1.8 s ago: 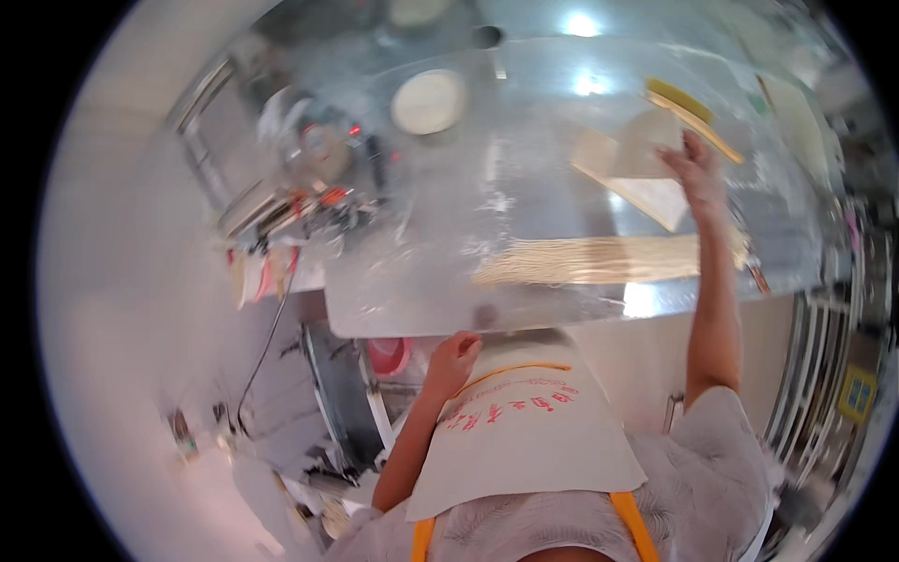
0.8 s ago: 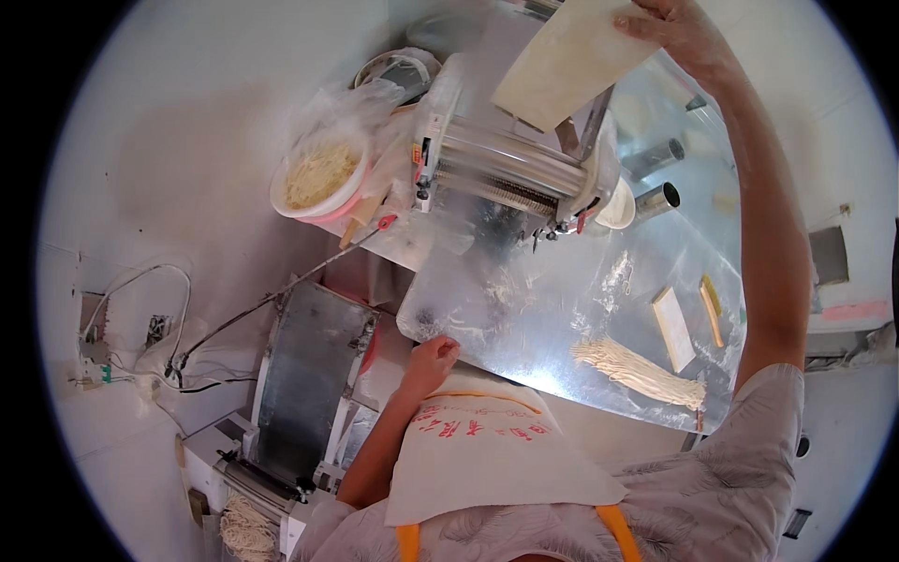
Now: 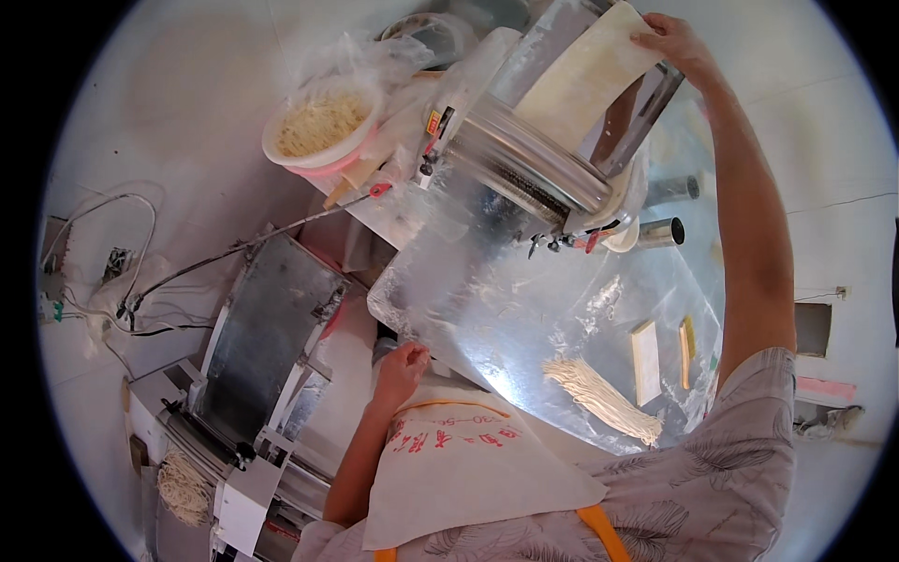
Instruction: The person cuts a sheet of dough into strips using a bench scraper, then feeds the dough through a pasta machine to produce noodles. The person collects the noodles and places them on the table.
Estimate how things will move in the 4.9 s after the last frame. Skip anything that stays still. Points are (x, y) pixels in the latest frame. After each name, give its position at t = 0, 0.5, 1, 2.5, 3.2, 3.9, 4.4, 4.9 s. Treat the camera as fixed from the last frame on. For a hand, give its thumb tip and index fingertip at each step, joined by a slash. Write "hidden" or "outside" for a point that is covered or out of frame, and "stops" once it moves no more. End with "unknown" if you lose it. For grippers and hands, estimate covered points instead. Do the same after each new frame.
pale dough sheet: (586, 77) (581, 86) (595, 82) (581, 90) (576, 95) (566, 99) stops
bunch of fresh noodles: hidden hidden hidden (459, 195) (459, 195) (492, 194) (496, 200) (484, 216)
left hand: (424, 355)/(425, 355) (488, 251)/(494, 238) (514, 185)/(515, 163) (513, 160)/(516, 150) (527, 178)/(520, 168) (515, 213)/(480, 166) (507, 221)/(500, 191) (493, 245)/(487, 251)
right hand: (635, 38)/(633, 25) (589, 67)/(601, 33) (589, 71)/(602, 34) (573, 89)/(587, 48) (564, 102)/(577, 59) (568, 107)/(565, 71) (565, 124)/(559, 106) (560, 139)/(564, 124)

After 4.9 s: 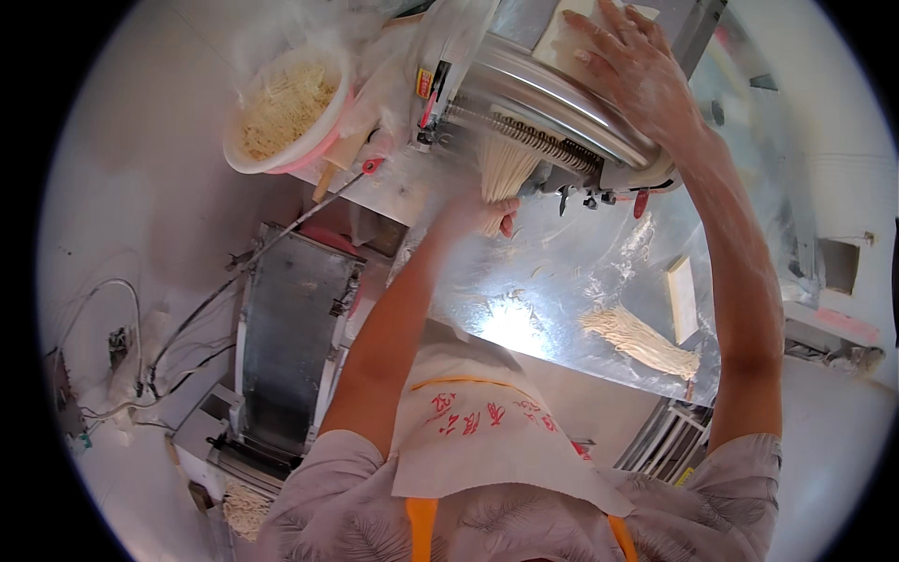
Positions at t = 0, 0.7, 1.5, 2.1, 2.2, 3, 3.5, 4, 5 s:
pale dough sheet: (583, 37) (606, 75) (606, 75) (606, 75) (606, 75) (606, 75) (606, 75) hidden hidden
bunch of fresh noodles: (503, 174) (491, 198) (472, 203) (484, 227) (477, 228) (481, 234) (477, 238) (474, 251) (475, 278)
left hand: (517, 204)/(511, 210) (496, 237)/(497, 243) (436, 281)/(439, 279) (513, 177)/(516, 179) (517, 178)/(520, 181) (520, 174)/(526, 178) (517, 172)/(521, 176) (502, 181)/(502, 193) (486, 232)/(488, 246)
right hand: (589, 81)/(590, 61) (518, 229)/(522, 226) (458, 255)/(458, 256) (449, 290)/(451, 294) (443, 295)/(446, 299) (441, 329)/(443, 329) (448, 344)/(451, 348) (465, 366)/(470, 375) (509, 414)/(504, 411)

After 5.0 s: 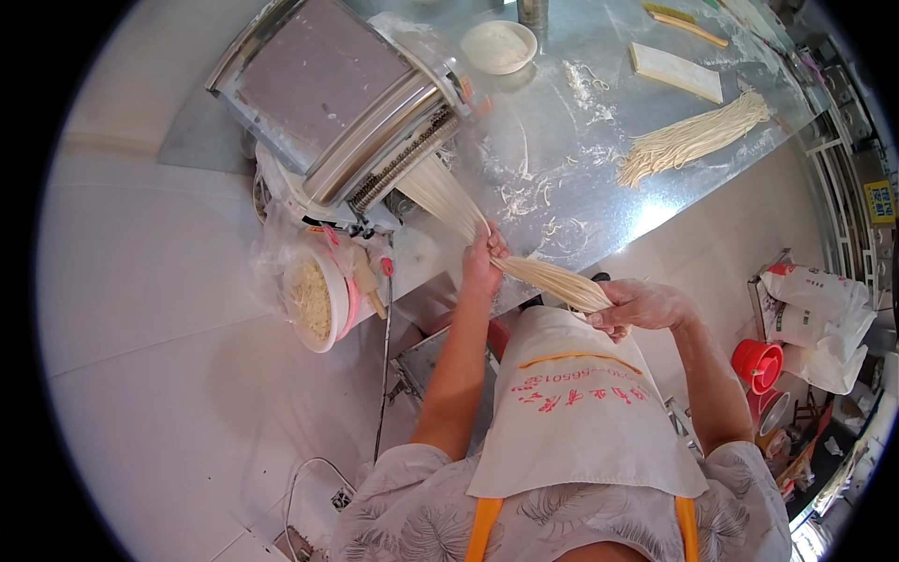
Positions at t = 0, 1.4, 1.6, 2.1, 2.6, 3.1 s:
bunch of fresh noodles: (499, 256) (673, 160) (688, 147) (692, 148) (685, 155) (685, 155)
pale dough sheet: (677, 73) (677, 73) (677, 73) (677, 73) (678, 70) (699, 27)
left hand: (477, 223)/(492, 227) (575, 166)/(581, 168) (620, 158)/(621, 157) (613, 175)/(606, 173) (611, 216)/(599, 220) (606, 219)/(602, 217)
right hand: (588, 321)/(593, 320) (761, 145)/(764, 146) (758, 122)/(759, 123) (751, 98)/(750, 90) (701, 86)/(710, 82) (698, 24)/(693, 20)

